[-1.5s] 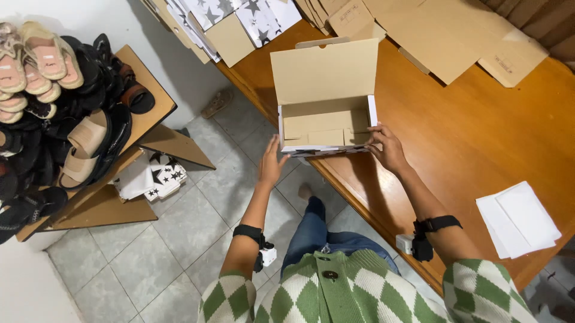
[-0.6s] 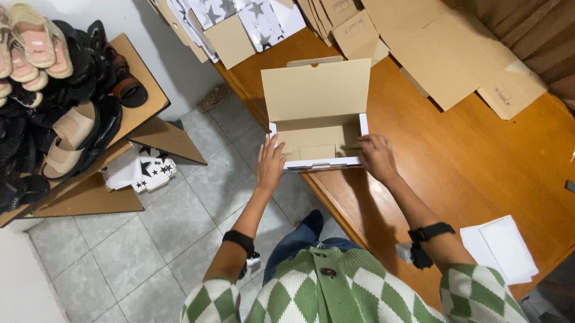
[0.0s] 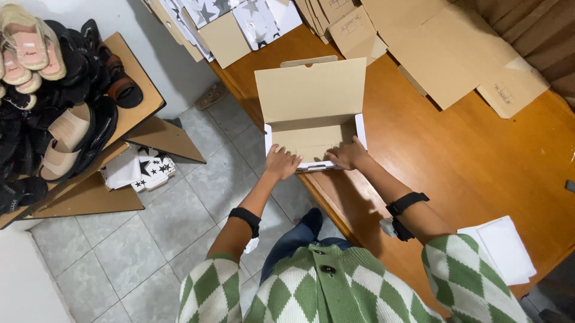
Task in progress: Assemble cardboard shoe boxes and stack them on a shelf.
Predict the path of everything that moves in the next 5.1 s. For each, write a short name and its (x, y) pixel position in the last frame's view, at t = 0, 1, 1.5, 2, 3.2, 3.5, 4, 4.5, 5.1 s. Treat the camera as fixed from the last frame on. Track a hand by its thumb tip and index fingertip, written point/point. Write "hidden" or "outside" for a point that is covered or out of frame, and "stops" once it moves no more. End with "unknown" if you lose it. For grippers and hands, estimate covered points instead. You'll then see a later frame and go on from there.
star-patterned shoe box: (314, 135) (312, 141) (312, 134) (313, 132) (314, 132) (314, 133) (314, 132) (292, 123) (284, 126)
left hand: (300, 158)/(293, 157) (265, 128)/(265, 120) (291, 160)/(274, 139) (294, 159)/(276, 143) (306, 161)/(300, 136) (307, 162)/(300, 137) (304, 161)/(300, 136) (257, 146)/(235, 131) (289, 185)/(256, 148)
right hand: (328, 155)/(329, 153) (349, 126)/(354, 111) (333, 154)/(341, 140) (334, 153)/(342, 141) (322, 163)/(322, 157) (321, 162)/(324, 158) (325, 154)/(328, 140) (355, 126)/(344, 97) (328, 148)/(328, 113)

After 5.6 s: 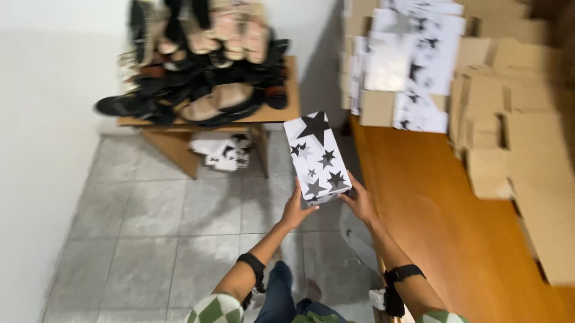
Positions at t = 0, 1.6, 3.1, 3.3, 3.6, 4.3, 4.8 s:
star-patterned shoe box: (316, 157) outside outside outside outside hidden hidden

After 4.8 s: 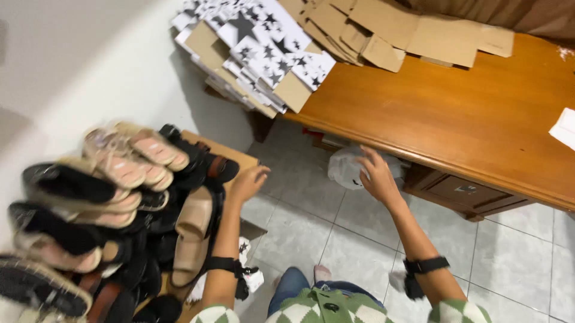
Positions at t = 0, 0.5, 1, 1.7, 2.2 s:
flat star-patterned box blank: (267, 49) (267, 49) (252, 29) (252, 34) (270, 38)
left hand: (264, 176)/(266, 168) (290, 152)/(291, 147) (271, 122)/(267, 112) (266, 123)/(267, 111) (264, 129)/(266, 127)
right hand: (360, 172)/(356, 159) (364, 154)/(357, 144) (304, 115)/(303, 99) (302, 109)/(303, 96) (326, 93)/(324, 90)

